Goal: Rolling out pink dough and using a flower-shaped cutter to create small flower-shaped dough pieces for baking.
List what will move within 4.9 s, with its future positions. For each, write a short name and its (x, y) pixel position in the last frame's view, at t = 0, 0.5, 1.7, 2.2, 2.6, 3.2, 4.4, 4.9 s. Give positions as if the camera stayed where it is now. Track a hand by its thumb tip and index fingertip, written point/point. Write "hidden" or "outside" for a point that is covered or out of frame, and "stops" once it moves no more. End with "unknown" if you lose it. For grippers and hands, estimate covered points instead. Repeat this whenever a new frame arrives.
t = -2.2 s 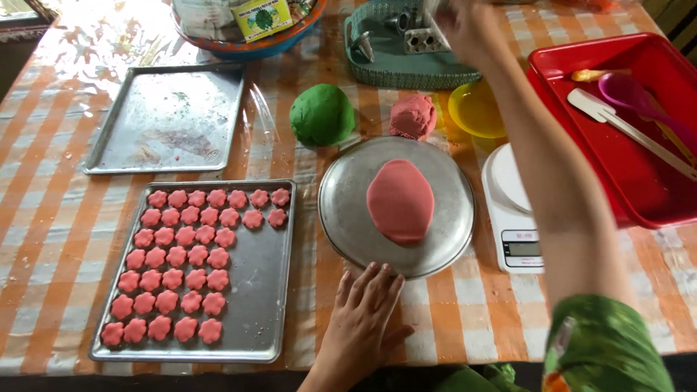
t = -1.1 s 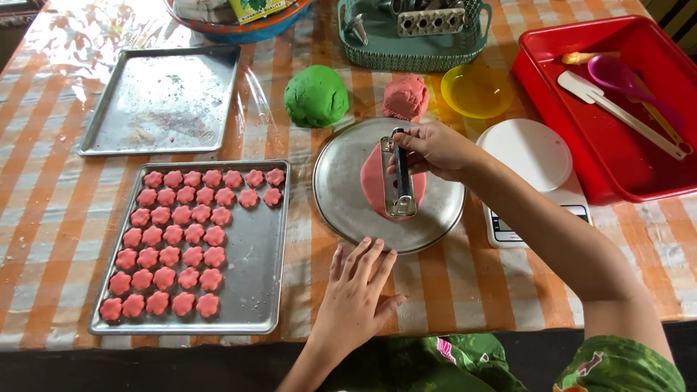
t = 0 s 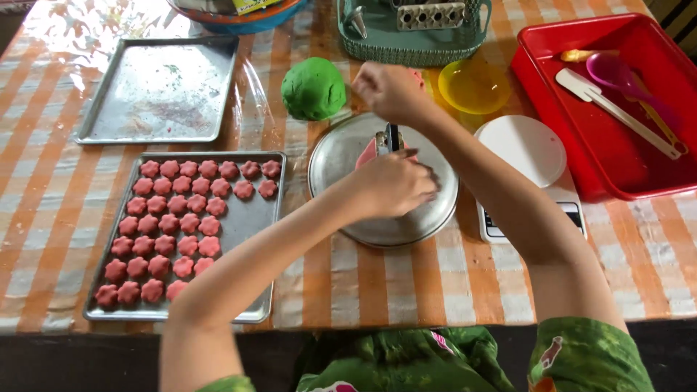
metal flower cutter with black handle: (390, 147) hidden (393, 187) stops
flattened pink dough sheet: (368, 158) (368, 158) (409, 186) (410, 181) (415, 174) (415, 178) (349, 105) (371, 96)
left hand: (433, 199)/(428, 195) (432, 172)/(410, 183) (406, 146)/(424, 101) (402, 127)/(425, 104) (407, 130)/(424, 112) (403, 131)/(418, 124) (404, 132)/(406, 137) (411, 131)/(414, 138)
right hand: (358, 88)/(358, 97) (341, 123)/(358, 133) (423, 160)/(423, 162) (415, 158)/(423, 162) (446, 149)/(433, 154) (419, 176)/(422, 170) (340, 87)/(336, 88) unknown

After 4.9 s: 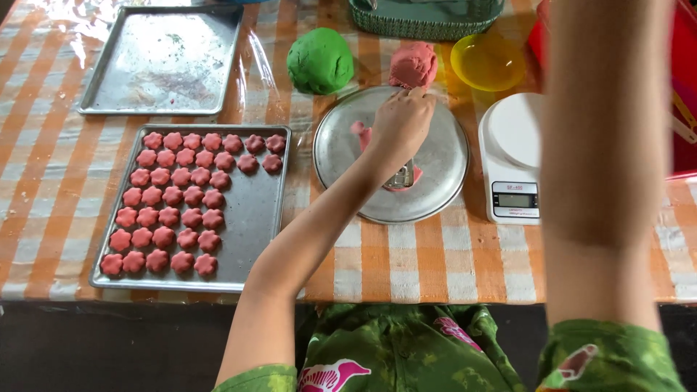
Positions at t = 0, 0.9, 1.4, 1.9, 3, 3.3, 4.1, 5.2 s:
metal flower cutter with black handle: (401, 169) (401, 171) (401, 165) (400, 144) (401, 154) (401, 154) (407, 146) (403, 152)
flattened pink dough sheet: (379, 70) (406, 60) hidden hidden hidden hidden hidden hidden
pink dough scrap strip: (360, 133) (360, 133) (360, 133) (375, 156) (366, 213) (427, 76) (449, 43) hidden
small pink dough scrap: hidden hidden hidden hidden hidden hidden (423, 177) (517, 57)
left hand: (419, 109)/(422, 116) (417, 111)/(430, 109) (417, 112)/(426, 107) (390, 103)/(393, 84) (354, 208)/(357, 208) (412, 55)/(422, 49) (442, 66)/(444, 78) (429, 116)/(447, 124)

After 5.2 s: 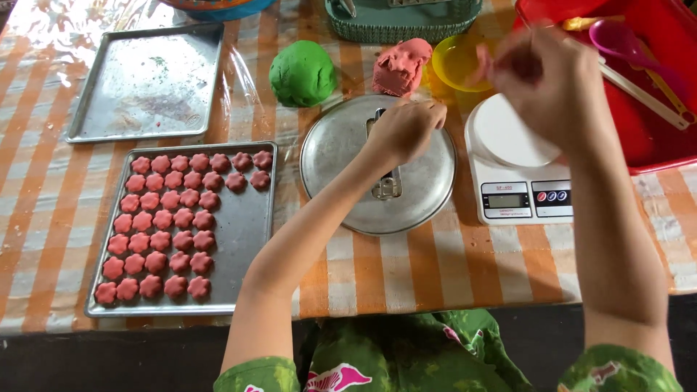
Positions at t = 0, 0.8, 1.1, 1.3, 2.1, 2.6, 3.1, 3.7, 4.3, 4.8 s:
metal flower cutter with black handle: (384, 163) (382, 174) (382, 174) (382, 174) (379, 175) (384, 113) outside (420, 17) stops
left hand: (410, 125)/(428, 131) (381, 132)/(394, 109) (359, 239)/(359, 209) (373, 255)/(365, 219) (383, 252)/(368, 212) (360, 248)/(368, 212) (379, 249)/(371, 211) (371, 251)/(368, 210) (369, 139)/(379, 133) (376, 143)/(379, 148)
right hand: (481, 63)/(499, 68) (429, 108)/(397, 106) (433, 185)/(409, 195) (428, 183)/(396, 185) (373, 175)/(347, 172) (376, 120)/(346, 104) outside (396, 62)/(390, 58) (414, 179)/(401, 169) (416, 178)/(401, 167)

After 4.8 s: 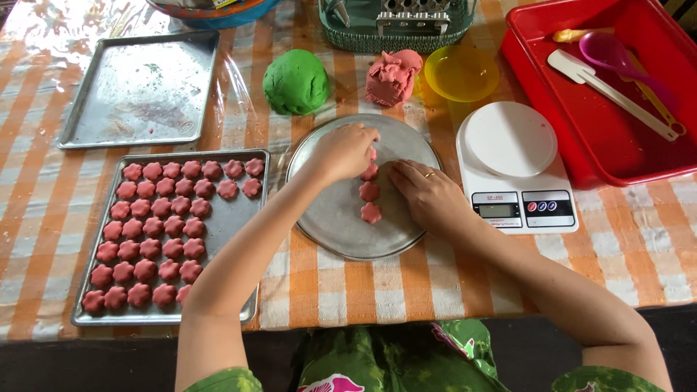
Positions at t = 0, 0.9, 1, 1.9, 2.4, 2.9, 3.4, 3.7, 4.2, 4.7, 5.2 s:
pink dough flower: (370, 152) (353, 144) (305, 161) (223, 208) stops
pink dough flower: (369, 171) (369, 171) (369, 171) (369, 171) (369, 171) (369, 171) (375, 163) (379, 159) (269, 188) (245, 206) (247, 210)
left hand: (368, 148)/(371, 153) (349, 153)/(357, 153) (302, 166)/(312, 164) (220, 210)/(219, 201) (222, 211)/(221, 202) (323, 196)/(331, 183) (364, 173)/(368, 172) (375, 170)/(375, 163) (267, 199)/(271, 191) (241, 206)/(246, 197) (221, 226)/(225, 204)

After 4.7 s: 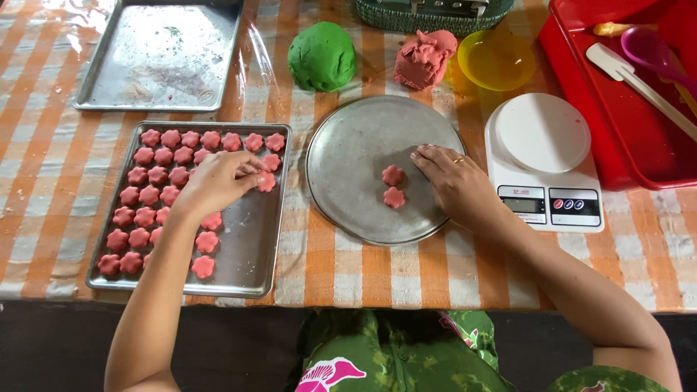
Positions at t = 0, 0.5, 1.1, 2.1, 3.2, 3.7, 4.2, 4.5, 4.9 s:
pink dough flower: (393, 175) (393, 175) (393, 175) (279, 187) (234, 207) stops
pink dough flower: (394, 198) (394, 198) (394, 198) (394, 198) (399, 204) (398, 200) (289, 198) (262, 208) (260, 209)
left hand: (261, 180)/(265, 172) (238, 199)/(244, 177) (370, 183)/(382, 169) (281, 195)/(289, 182) (386, 202)/(398, 192) (395, 210)/(398, 195) (292, 204)/(296, 197) (261, 207)/(262, 200) (257, 211)/(253, 195)

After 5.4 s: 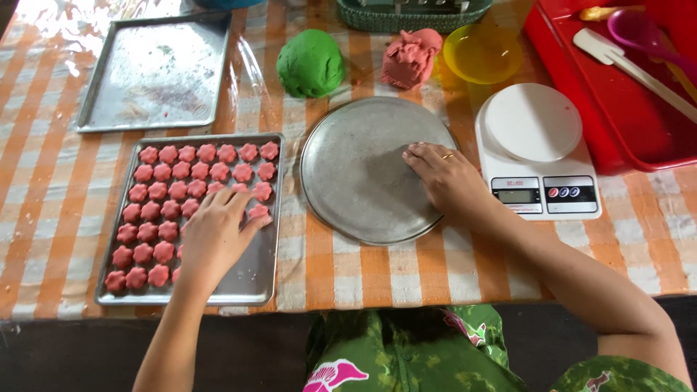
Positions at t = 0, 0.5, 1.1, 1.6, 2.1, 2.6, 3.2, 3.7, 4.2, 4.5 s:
white spatula: (634, 74) (634, 74) (634, 74) (634, 74) (629, 66) (620, 74) (625, 76) (625, 71) (638, 62) (627, 17)
left hand: (267, 219)/(258, 198) (435, 92)/(426, 30) (391, 76)/(398, 52) (393, 54)/(401, 49) (421, 29)/(404, 31) (410, 100)/(413, 37) (438, 67)/(401, 11) (420, 64)/(394, 45) (396, 78)/(423, 28) (424, 86)/(393, 25)
right hand: (425, 173)/(408, 159) (426, 169)/(406, 155) (425, 96)/(414, 54) (424, 71)/(413, 52) (643, 67)/(652, 72) (644, 97)/(641, 93) (638, 99)/(642, 97) (635, 100)/(637, 104) (648, 76)/(650, 73) (597, 59)/(607, 34)

